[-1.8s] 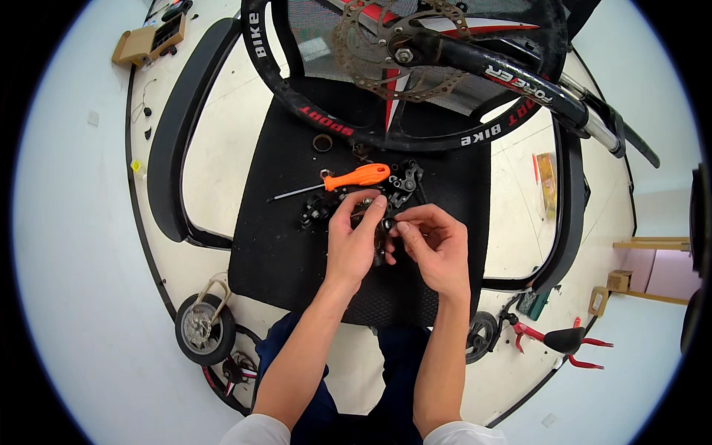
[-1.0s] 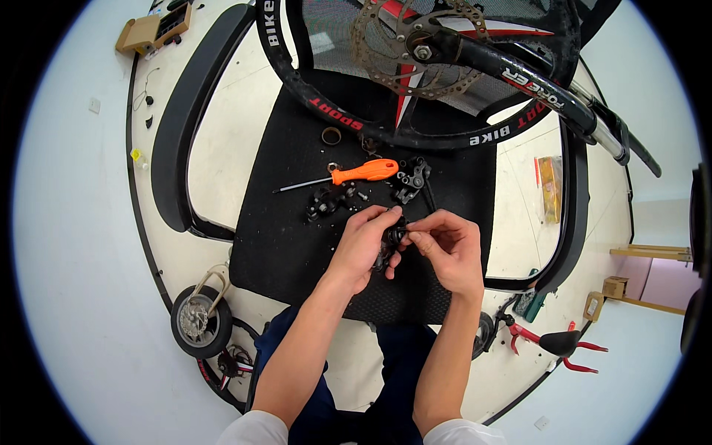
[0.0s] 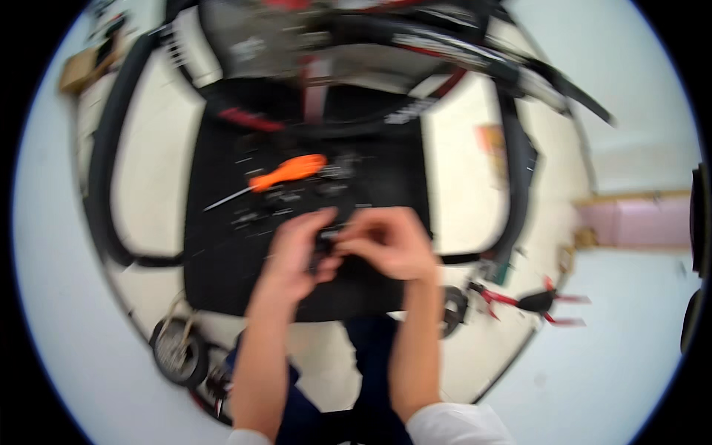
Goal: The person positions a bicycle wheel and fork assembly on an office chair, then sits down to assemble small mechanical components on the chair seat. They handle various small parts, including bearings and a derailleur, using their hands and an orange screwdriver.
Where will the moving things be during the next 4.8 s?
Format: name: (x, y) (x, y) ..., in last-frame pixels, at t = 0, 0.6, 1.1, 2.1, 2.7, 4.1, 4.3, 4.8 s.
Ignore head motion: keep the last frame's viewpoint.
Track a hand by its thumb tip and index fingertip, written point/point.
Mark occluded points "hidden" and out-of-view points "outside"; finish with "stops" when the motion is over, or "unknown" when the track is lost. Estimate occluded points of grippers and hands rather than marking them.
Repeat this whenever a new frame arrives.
black brake caliper: (324, 245) (324, 240) (310, 206) (310, 205) (311, 223) (298, 215) (288, 210) (293, 219)
small black hex key: hidden hidden (333, 210) hidden (333, 267) (313, 234) (349, 224) (333, 217)
left hand: (330, 208)/(333, 228) (327, 203)/(334, 219) (311, 189)/(304, 188) (320, 199)/(300, 179) (312, 193)/(305, 187) (283, 186)/(297, 194) (277, 182)/(283, 181) (290, 190)/(301, 183)
right hand: (347, 245)/(344, 241) (344, 238)/(342, 235) (338, 206)/(338, 206) (334, 199)/(347, 223) (327, 219)/(333, 231) (313, 228)/(309, 208) (332, 224)/(319, 205) (342, 232)/(340, 196)

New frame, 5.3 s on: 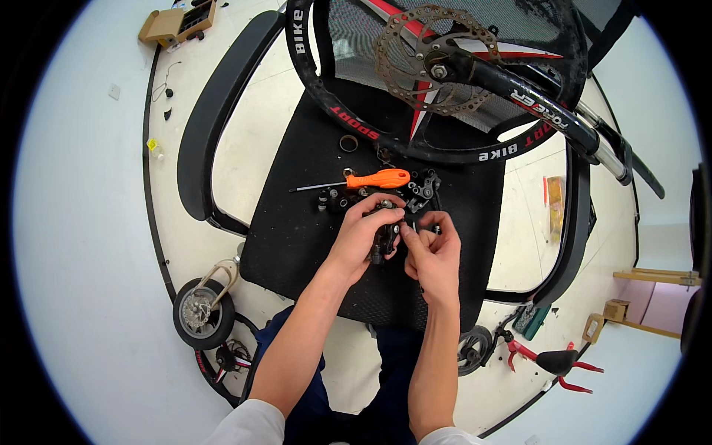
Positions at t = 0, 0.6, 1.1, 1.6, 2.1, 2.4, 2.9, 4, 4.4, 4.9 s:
black brake caliper: (385, 234) (381, 234) (380, 237) (384, 226) (378, 241) (375, 277) (388, 242) (357, 239) (373, 228) (376, 233)
small black hex key: (414, 226) (397, 227) (396, 228) hidden hidden hidden hidden hidden hidden hidden
left hand: (397, 211)/(402, 205) (384, 208)/(393, 208) (381, 207)/(392, 208) (386, 197)/(389, 199) (378, 198)/(388, 223) (393, 241)/(391, 266) (405, 257)/(389, 228) (348, 189)/(368, 234) (372, 216)/(382, 203) (381, 223)/(374, 237)
right hand: (408, 227)/(415, 230) (401, 229)/(401, 231) (404, 227)/(400, 232) (403, 228)/(396, 239) (396, 239)/(394, 239) (397, 282)/(397, 276) (414, 233)/(411, 253) (376, 234)/(375, 241) (397, 221)/(393, 236) (402, 223)/(398, 246)

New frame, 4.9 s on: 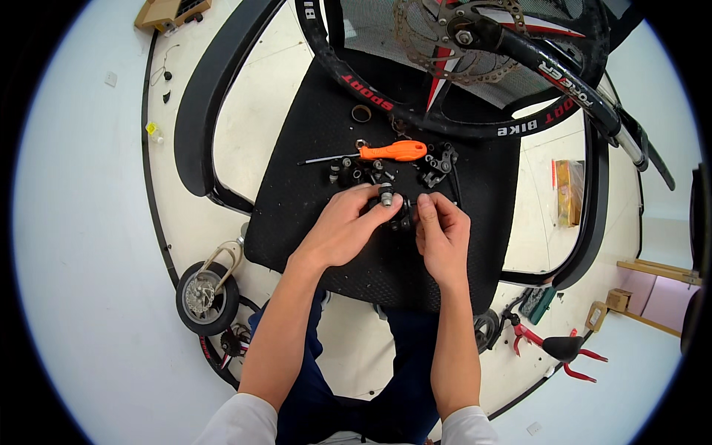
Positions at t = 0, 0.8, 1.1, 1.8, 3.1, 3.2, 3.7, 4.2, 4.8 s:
black brake caliper: (393, 208) (379, 207) (378, 218) (370, 215) (392, 206) (391, 206) (391, 204) (388, 202) (395, 205)
small black hex key: hidden hidden hidden hidden (429, 219) (431, 218) (423, 193) (412, 235) (440, 185)
left hand: (399, 196)/(390, 212) (378, 175)/(372, 196) (360, 166)/(376, 209) (377, 180)/(388, 189) (400, 195)/(402, 175) (399, 194)/(400, 174) (398, 192)/(399, 171) (397, 189)/(398, 168) (402, 193)/(401, 171)
right hand: (420, 198)/(416, 222) (401, 197)/(394, 222) (394, 201)/(389, 219) (397, 211)/(401, 208) (432, 222)/(408, 193) (434, 225)/(407, 198) (442, 209)/(407, 187) (453, 213)/(411, 194) (425, 203)/(415, 183)

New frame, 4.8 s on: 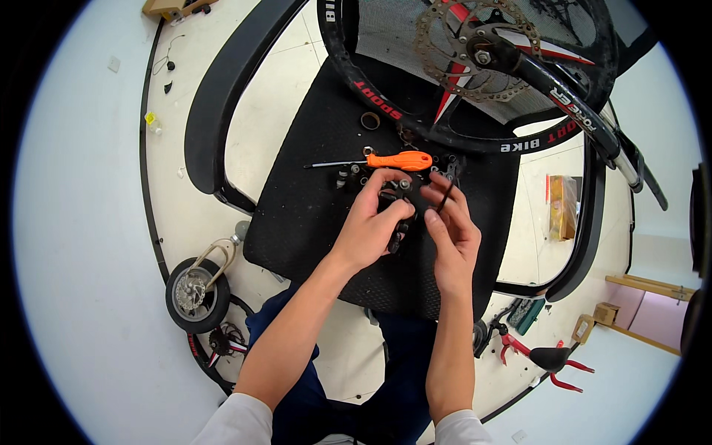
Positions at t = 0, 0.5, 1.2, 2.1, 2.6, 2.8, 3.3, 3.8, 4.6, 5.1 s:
black brake caliper: (399, 214) (397, 211) (399, 212) (406, 210) (402, 206) (411, 208) (403, 203) (410, 203) (391, 204) (397, 211)
small black hex key: (445, 197) (414, 211) hidden hidden hidden hidden (412, 232) stops
long black hex key: (460, 203) (460, 203) (460, 203) (460, 203) (460, 203) (460, 203) (460, 203) (460, 203) (462, 203) (444, 195)
left hand: (408, 203)/(407, 181) (404, 200)/(403, 179) (404, 200)/(404, 176) (419, 206)/(415, 176) (410, 196)/(405, 175) (423, 205)/(417, 178) (410, 187)/(399, 180) (413, 193)/(409, 173) (383, 179)/(405, 167) (389, 171)/(419, 184)
right hand: (430, 214)/(421, 193) (415, 214)/(410, 202) (414, 208)/(410, 219) (439, 195)/(414, 204) (419, 209)/(423, 200) (431, 192)/(406, 205) (432, 203)/(431, 198) (418, 196)/(407, 206) (462, 197)/(467, 198) (453, 196)/(436, 190)

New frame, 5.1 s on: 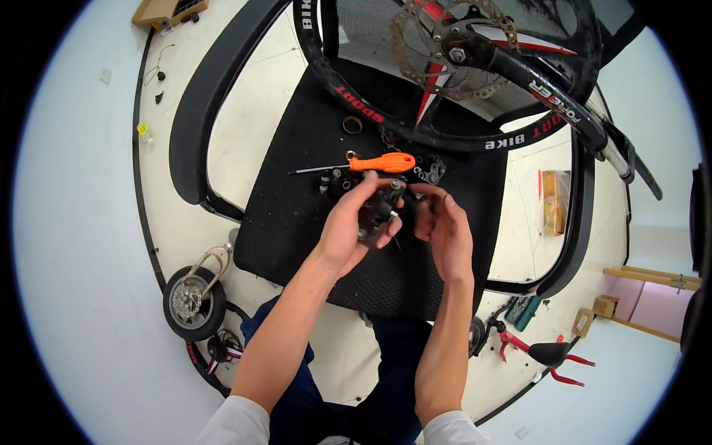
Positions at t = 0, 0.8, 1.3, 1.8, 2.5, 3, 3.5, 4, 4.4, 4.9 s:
black brake caliper: (379, 214) (390, 224) (382, 229) (385, 245) (392, 224) (394, 226) (393, 226) (386, 232) (373, 269) (397, 244)
long black hex key: (423, 196) (414, 200) hidden hidden (423, 223) (406, 223) (404, 270) (402, 255) (400, 242) (415, 220)
left hand: (369, 175)/(401, 185) (390, 196)/(405, 196) (398, 235)/(389, 217) (400, 252)/(400, 245) (400, 245)/(395, 210) (395, 243)/(387, 206) (396, 242)/(388, 203) (389, 248)/(381, 212) (390, 251)/(399, 249) (423, 230)/(408, 224)
right hand: (436, 196)/(419, 191) (412, 206)/(412, 206) (401, 219)/(400, 216) (398, 227)/(407, 230) (438, 208)/(435, 220) (415, 216)/(408, 239) (418, 216)/(408, 239) (398, 224)/(401, 233) (416, 247)/(415, 238) (426, 206)/(424, 201)

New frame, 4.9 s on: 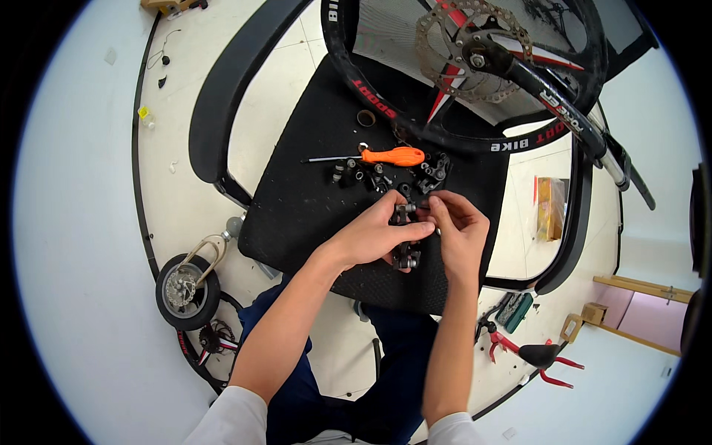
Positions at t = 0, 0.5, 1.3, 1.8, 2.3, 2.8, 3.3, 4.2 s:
black brake caliper: (405, 236) (399, 215) (390, 207) (387, 219) (376, 195) (386, 202) (382, 187) (413, 200)
long black hex key: (428, 211) (471, 201) (434, 206) (435, 227) (433, 215) (408, 221) (428, 243) hidden
left hand: (431, 223)/(415, 217) (416, 203)/(403, 191) (402, 185)/(396, 185) (386, 173)/(390, 193) (387, 179)/(373, 166) (374, 172)/(388, 176) (397, 182)/(378, 158) (420, 216)/(411, 181)
right hand: (433, 201)/(431, 196) (446, 207)/(443, 196) (418, 221)/(415, 212) (406, 227)/(403, 220) (403, 227)/(400, 222) (404, 232)/(401, 223) (420, 222)/(398, 214) (413, 216)/(407, 204)

